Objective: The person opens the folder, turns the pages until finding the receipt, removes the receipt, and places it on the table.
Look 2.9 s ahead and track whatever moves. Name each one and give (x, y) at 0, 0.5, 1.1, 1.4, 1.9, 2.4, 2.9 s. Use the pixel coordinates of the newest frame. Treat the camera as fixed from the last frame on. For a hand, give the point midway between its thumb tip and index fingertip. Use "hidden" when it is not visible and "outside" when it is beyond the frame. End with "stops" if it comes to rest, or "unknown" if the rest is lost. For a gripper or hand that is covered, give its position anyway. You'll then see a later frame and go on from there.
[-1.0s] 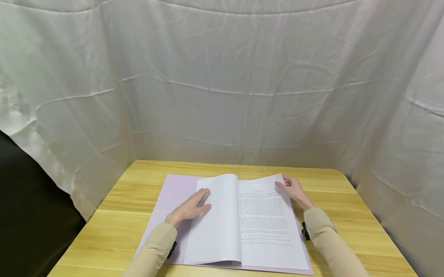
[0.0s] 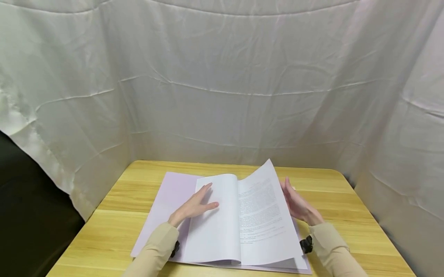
white printed page: (265, 215) (259, 213) (235, 209) (233, 210) (225, 212) (220, 215) (215, 218)
left hand: (215, 192) (222, 188) (226, 181) (223, 177) (213, 183) (207, 191) (201, 193)
right hand: (278, 180) (268, 181) (254, 183) (252, 183) (260, 185) (268, 187) (271, 187)

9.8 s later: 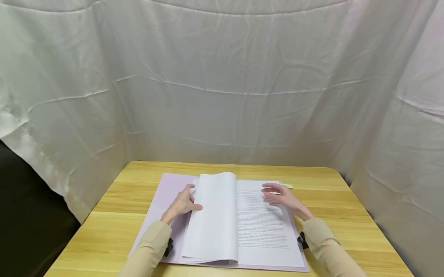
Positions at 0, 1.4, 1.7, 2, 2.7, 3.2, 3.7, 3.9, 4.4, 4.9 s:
white printed page: (213, 217) (206, 223) stops
white printed page: (265, 223) (265, 223) (265, 223) (265, 223) (262, 222) (259, 220) (253, 223) (243, 240) hidden (227, 236)
left hand: (199, 197) (196, 198) (196, 198) (196, 199) (197, 199) (198, 196) (201, 192) (204, 190) (211, 187) (218, 182)
right hand: (266, 192) (272, 184) (272, 184) (272, 184) (274, 179) (272, 177) (273, 176) (273, 174) (263, 178) (254, 177)

